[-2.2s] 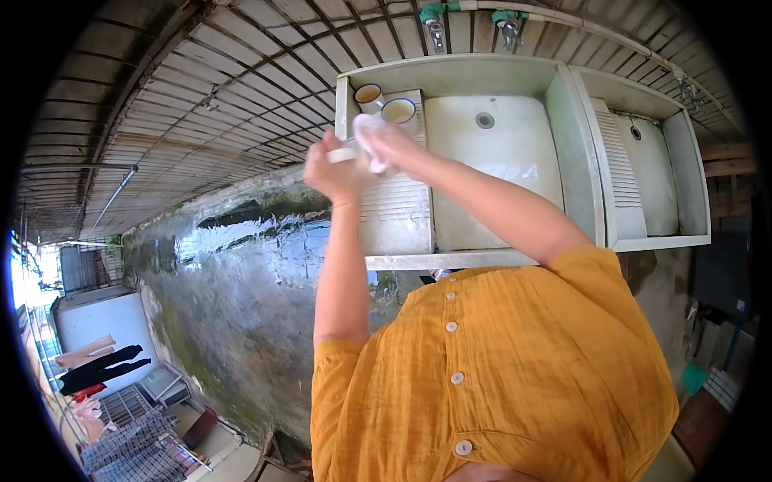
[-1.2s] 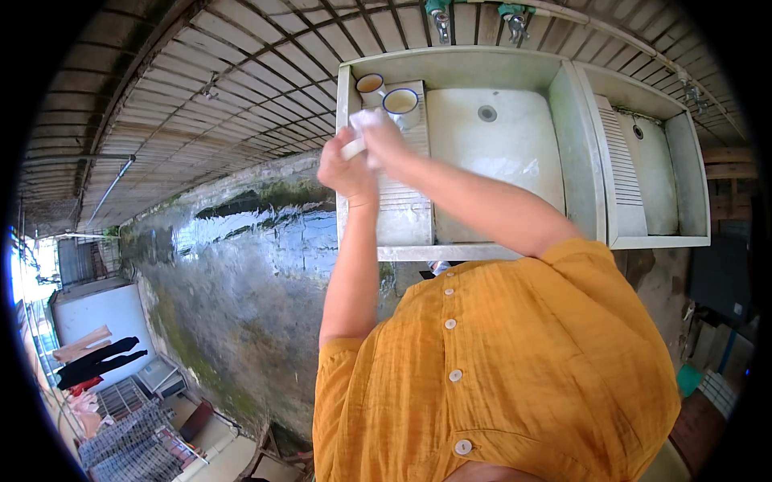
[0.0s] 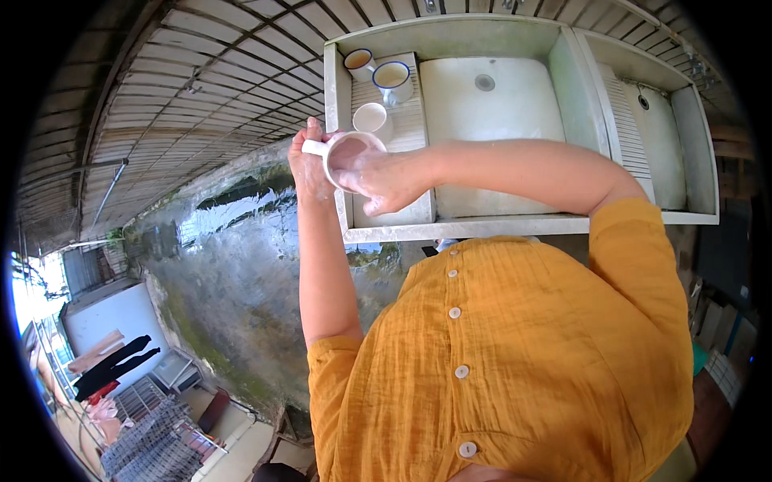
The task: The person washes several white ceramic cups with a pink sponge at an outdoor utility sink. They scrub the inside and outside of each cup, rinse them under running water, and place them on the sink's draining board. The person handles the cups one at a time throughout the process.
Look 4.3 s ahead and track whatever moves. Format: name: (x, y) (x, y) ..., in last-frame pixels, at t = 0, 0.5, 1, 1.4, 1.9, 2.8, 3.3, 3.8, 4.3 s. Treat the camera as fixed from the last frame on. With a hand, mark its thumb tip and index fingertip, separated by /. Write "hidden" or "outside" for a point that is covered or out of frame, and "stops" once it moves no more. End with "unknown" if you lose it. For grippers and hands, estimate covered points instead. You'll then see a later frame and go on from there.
white ceramic mug: (352, 160) (338, 172) (334, 165) (355, 165) (342, 164) (348, 145) (339, 150) (338, 150) (331, 142)
pink soapy sponge: (353, 163) (346, 163) (338, 163) hidden hidden (333, 139) (326, 172) (333, 177) (335, 116)
left hand: (312, 119)/(320, 136) (296, 135)/(304, 148) (296, 133)/(302, 145) (320, 120)/(327, 135) (301, 123)/(311, 135) (293, 148)/(307, 150) (297, 121)/(309, 133) (300, 116)/(305, 128) (282, 131)/(302, 142)
right hand: (372, 210)/(364, 190) (358, 214)/(350, 199) (342, 201)/(351, 180) (362, 187)/(347, 169) (352, 186)/(340, 168) (314, 147)/(324, 157) (329, 170)/(331, 169) (328, 173)/(339, 167) (310, 131)/(311, 142)

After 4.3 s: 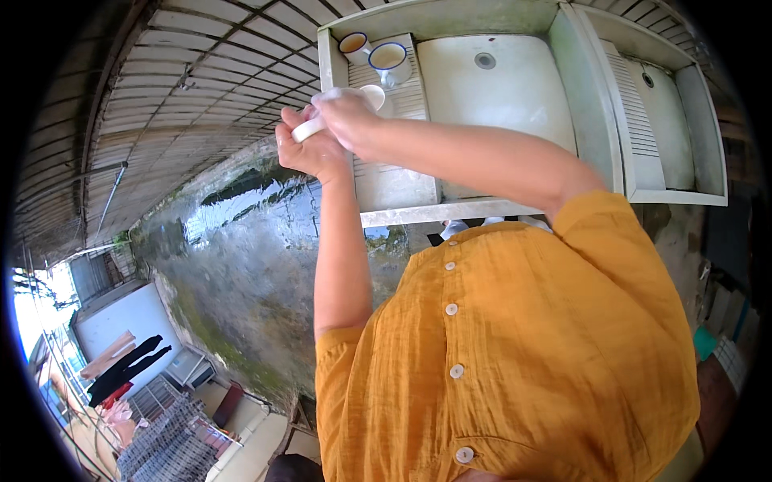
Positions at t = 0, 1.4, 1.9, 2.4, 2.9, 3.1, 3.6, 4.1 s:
white ceramic mug: (328, 124) (338, 129) (368, 112) (367, 113) (384, 107) (376, 106) (397, 107) (353, 119)
pink soapy sponge: (330, 98) (331, 114) (389, 72) (374, 65) (390, 65) (395, 65) (401, 69) (368, 82)
left hand: (277, 117)/(298, 127) (299, 114)/(306, 115) (365, 95)/(371, 90) (362, 120)/(369, 112) (363, 106)/(366, 95) (355, 113)/(352, 103) (381, 134)/(383, 109) (364, 136)/(355, 112)
right hand: (306, 115)/(308, 126) (327, 111)/(324, 116) (389, 96)/(379, 78) (377, 91)/(365, 67) (395, 69)/(376, 74) (401, 70)/(383, 70) (404, 66)/(387, 70) (384, 91)/(369, 67)

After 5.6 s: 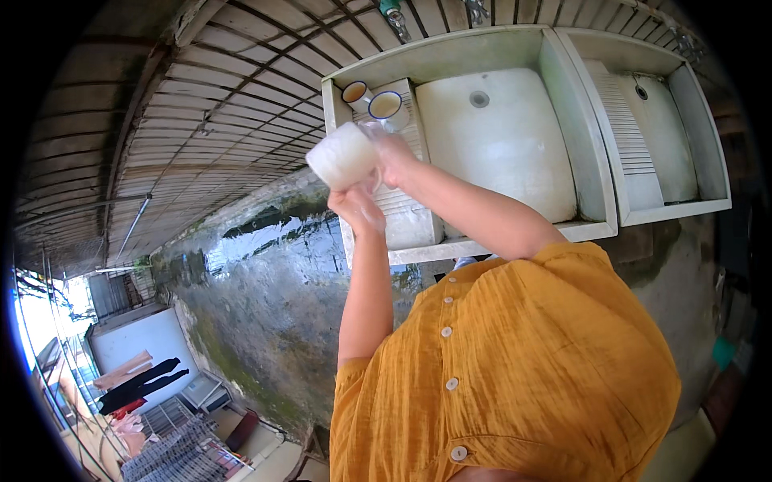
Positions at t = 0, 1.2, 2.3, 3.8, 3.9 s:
white ceramic mug: (343, 157) (361, 166) (389, 192) (354, 190) (352, 190)
pink soapy sponge: (376, 135) (368, 122) (382, 164) (360, 143) (351, 152)
left hand: (362, 174)/(355, 163) (377, 193)/(369, 168) (351, 153)/(365, 163) (304, 172)/(319, 178) (304, 172)/(319, 178)
right hand: (366, 124)/(359, 134) (364, 127)/(359, 127) (390, 172)/(381, 168) (370, 154)/(381, 143) (366, 164)/(374, 153)

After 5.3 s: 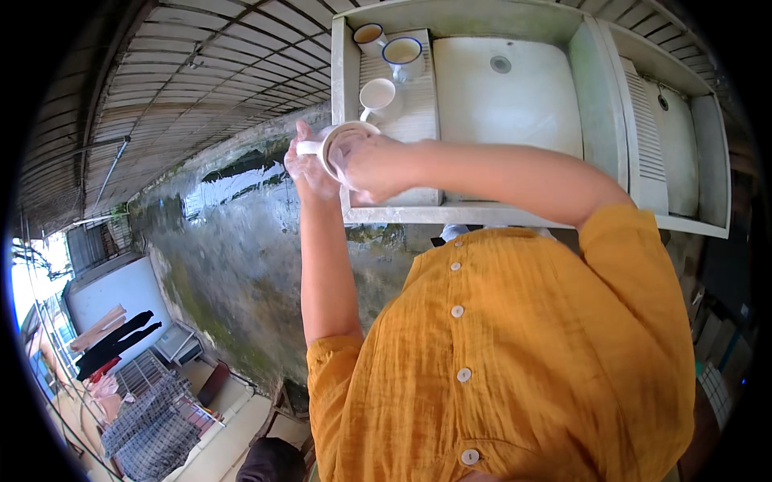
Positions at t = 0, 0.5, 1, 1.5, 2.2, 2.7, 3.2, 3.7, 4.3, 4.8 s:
white ceramic mug: (346, 151) (359, 137) (360, 136) (349, 151) (342, 163) (340, 148) (356, 137) (371, 147) (393, 147) (391, 147)
pink soapy sponge: (346, 151) (371, 140) (363, 140) hidden hidden (348, 138) (340, 159) (377, 134) (432, 109) (467, 95)
large blue-rimmed enamel mug: (404, 58) (404, 58) (404, 58) (404, 58) (404, 58) (404, 58) (404, 58) (404, 58) (410, 56) (444, 80)
left hand: (298, 125)/(320, 130) (314, 101)/(328, 105) (313, 108)/(327, 110) (301, 117)/(316, 125) (291, 131)/(314, 137) (293, 147)/(307, 141) (301, 118)/(316, 121) (336, 138)/(346, 137) (363, 144)/(374, 144) (377, 162)/(370, 152)
right hand: (361, 198)/(360, 173) (357, 119)/(357, 97) (376, 163)/(366, 152) (377, 178)/(373, 165) (364, 191)/(363, 186) (321, 142)/(318, 147) (339, 158)/(350, 154) (375, 124)/(371, 124) (421, 66)/(418, 65) (466, 88)/(460, 79)

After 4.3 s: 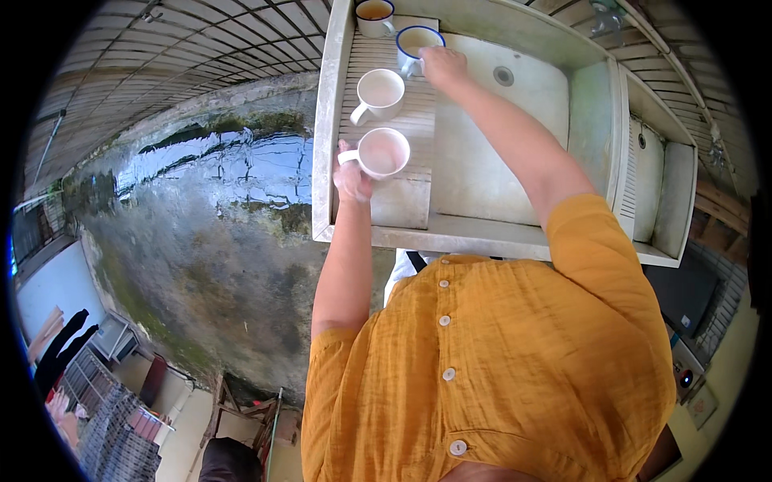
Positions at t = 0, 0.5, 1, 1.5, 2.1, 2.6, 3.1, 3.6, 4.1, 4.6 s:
pink soapy sponge: (444, 120) (476, 109) (473, 180) (481, 171) (476, 176) (589, 164) (602, 166) hidden hidden hidden
large blue-rimmed enamel mug: (419, 48) (454, 86) (451, 148) (432, 161) (467, 163) (632, 170) (609, 153) (503, 121) (421, 112) (395, 114)
left hand: (343, 142)/(355, 143) (358, 167)/(350, 153) (440, 182)/(420, 140) (380, 145)/(416, 137) (461, 114)/(455, 118) (659, 167)/(649, 154) (646, 134)/(626, 120) (512, 34)/(507, 64) (396, 34)/(410, 59) (347, 59)/(378, 70)
right hand: (430, 62)/(424, 60) (478, 101)/(472, 88) (469, 174)/(467, 161) (470, 178)/(479, 166) (465, 186)/(456, 178) (575, 160)/(577, 132) (586, 171)/(594, 153) (491, 159)/(484, 146) (448, 172)/(448, 164) (416, 155)/(415, 146)

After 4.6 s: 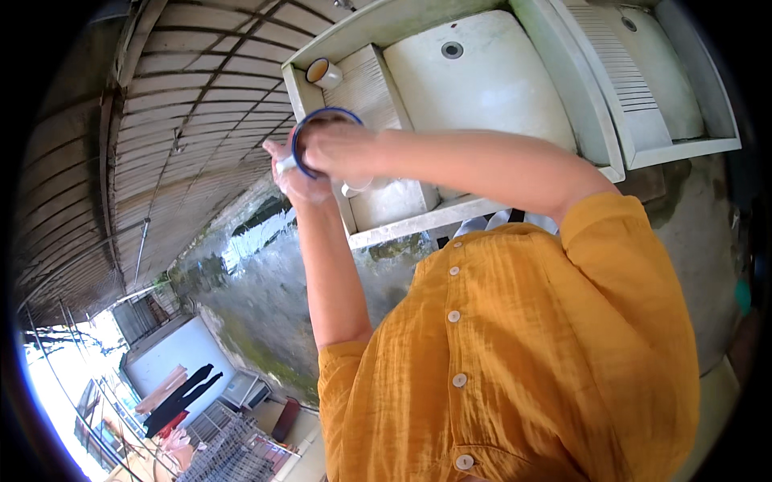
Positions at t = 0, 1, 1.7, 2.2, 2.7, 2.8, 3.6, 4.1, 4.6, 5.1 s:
pink soapy sponge: hidden (339, 180) (332, 153) (331, 149) (338, 153) (339, 153) (335, 152) (315, 168) (292, 138) (338, 149)
large blue-rimmed enamel mug: (327, 143) (334, 161) (349, 171) (349, 163) (347, 161) (335, 161) (333, 159) (336, 142) (345, 134) (325, 145)
left hand: (268, 137)/(297, 127) (289, 130)/(302, 137) (316, 119)/(323, 131) (311, 110)/(322, 124) (295, 123)/(309, 137) (285, 132)/(299, 143) (275, 147)/(292, 150) (280, 140)/(297, 150) (294, 139)/(299, 133) (267, 132)/(279, 141)
right hand: (333, 165)/(333, 159) (345, 185)/(352, 182) (354, 155)/(353, 147) (355, 159)/(345, 154) (359, 192)/(355, 182) (360, 189)/(360, 181) (338, 189)/(333, 177) (314, 167)/(321, 167) (314, 174)/(296, 154) (336, 144)/(336, 136)

